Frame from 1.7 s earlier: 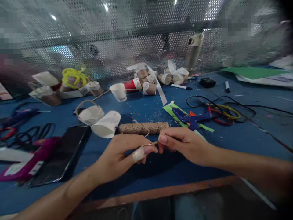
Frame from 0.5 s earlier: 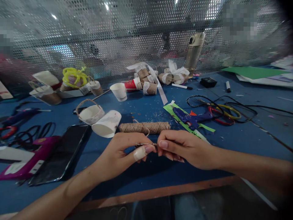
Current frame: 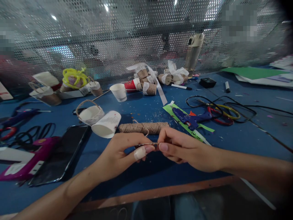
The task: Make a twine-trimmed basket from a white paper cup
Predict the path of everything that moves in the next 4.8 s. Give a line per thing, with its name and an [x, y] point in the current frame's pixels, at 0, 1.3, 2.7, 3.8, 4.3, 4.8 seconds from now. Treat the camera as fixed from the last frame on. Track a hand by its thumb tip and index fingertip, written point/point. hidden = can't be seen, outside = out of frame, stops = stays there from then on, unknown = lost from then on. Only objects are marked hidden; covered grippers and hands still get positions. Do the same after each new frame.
left hand: [151, 147]/[151, 158] [151, 148]/[156, 151] [150, 144]/[153, 143] [153, 143]/[152, 144] [156, 152]/[156, 152] [159, 152]/[151, 152]
right hand: [160, 147]/[164, 151] [161, 138]/[160, 150] [159, 149]/[161, 154] [160, 149]/[159, 152] [159, 150]/[162, 154] [160, 144]/[165, 149]

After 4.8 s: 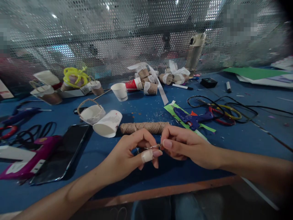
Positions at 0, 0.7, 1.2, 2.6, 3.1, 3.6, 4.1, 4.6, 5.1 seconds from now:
twisted jute twine strand: [158, 146] [159, 144] [156, 146] [159, 140] stops
left hand: [161, 151]/[153, 152] [159, 148]/[157, 163] [160, 150]/[155, 164] [156, 144]/[154, 156] [156, 144]/[154, 156] [155, 144]/[155, 153] [155, 144]/[155, 154] [154, 145]/[156, 153] [153, 143]/[153, 153]
right hand: [163, 143]/[167, 149] [162, 144]/[166, 144] [160, 149]/[159, 145] [161, 145]/[164, 141] [159, 143]/[166, 146] [163, 142]/[165, 149] [162, 140]/[166, 145] [160, 140]/[162, 149] [163, 145]/[163, 158]

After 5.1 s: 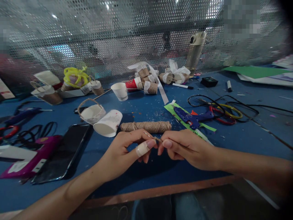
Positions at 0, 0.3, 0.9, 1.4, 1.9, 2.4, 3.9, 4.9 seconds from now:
right hand: [163, 144]/[163, 158] [163, 141]/[164, 150] [161, 141]/[166, 144] [159, 142]/[162, 150] [160, 141]/[163, 151] [161, 145]/[165, 149] [160, 150]/[162, 161] [162, 147]/[164, 158]

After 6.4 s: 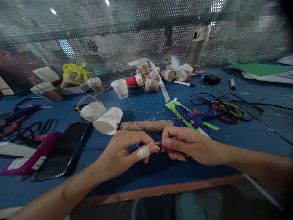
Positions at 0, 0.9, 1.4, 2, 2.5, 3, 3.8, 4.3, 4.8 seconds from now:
twisted jute twine strand: [159, 144] [159, 144] [161, 142] [160, 138] [161, 144] [160, 138] [160, 143] [159, 140] [159, 144]
left hand: [155, 147]/[156, 154] [153, 143]/[154, 149] [155, 146]/[156, 149] [153, 145]/[155, 148] [152, 144]/[156, 147] [151, 142]/[153, 146] [150, 139]/[154, 146] [152, 145]/[155, 151] [156, 147]/[156, 153]
right hand: [162, 143]/[167, 151] [165, 156]/[167, 153] [166, 146]/[170, 161] [165, 140]/[171, 143] [166, 147]/[170, 162] [164, 145]/[171, 146] [165, 143]/[173, 161] [166, 141]/[168, 156] [162, 143]/[166, 162]

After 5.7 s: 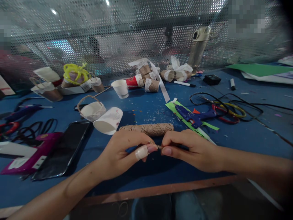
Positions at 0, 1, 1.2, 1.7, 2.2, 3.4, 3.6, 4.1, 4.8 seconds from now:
twisted jute twine strand: [159, 147] [158, 141] [158, 139] [158, 141] [159, 140] [158, 145] [158, 147] [158, 148] [158, 145]
left hand: [153, 146]/[155, 155] [149, 144]/[155, 148] [150, 143]/[156, 147] [148, 141]/[153, 146] [149, 144]/[155, 148] [149, 146]/[154, 150] [149, 146]/[153, 150] [148, 146]/[155, 147] [148, 145]/[152, 149]
right hand: [163, 153]/[168, 157] [162, 146]/[166, 150] [162, 145]/[167, 145] [164, 150]/[166, 153] [167, 140]/[170, 156] [162, 149]/[173, 158] [163, 158]/[170, 169] [165, 155]/[166, 173] [164, 151]/[163, 165]

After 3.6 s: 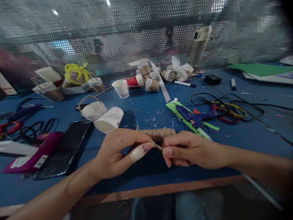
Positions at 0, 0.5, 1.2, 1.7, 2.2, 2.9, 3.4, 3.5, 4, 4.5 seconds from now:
left hand: [149, 146]/[153, 150] [149, 145]/[155, 147] [148, 145]/[152, 149] [148, 144]/[156, 143] [148, 144]/[157, 146] [148, 145]/[157, 147] [148, 147]/[157, 148] [147, 147]/[157, 148] stops
right hand: [163, 158]/[170, 169] [165, 155]/[166, 173] [164, 151]/[163, 165] [165, 152]/[162, 166] [165, 152]/[161, 167] [165, 153]/[161, 167] stops

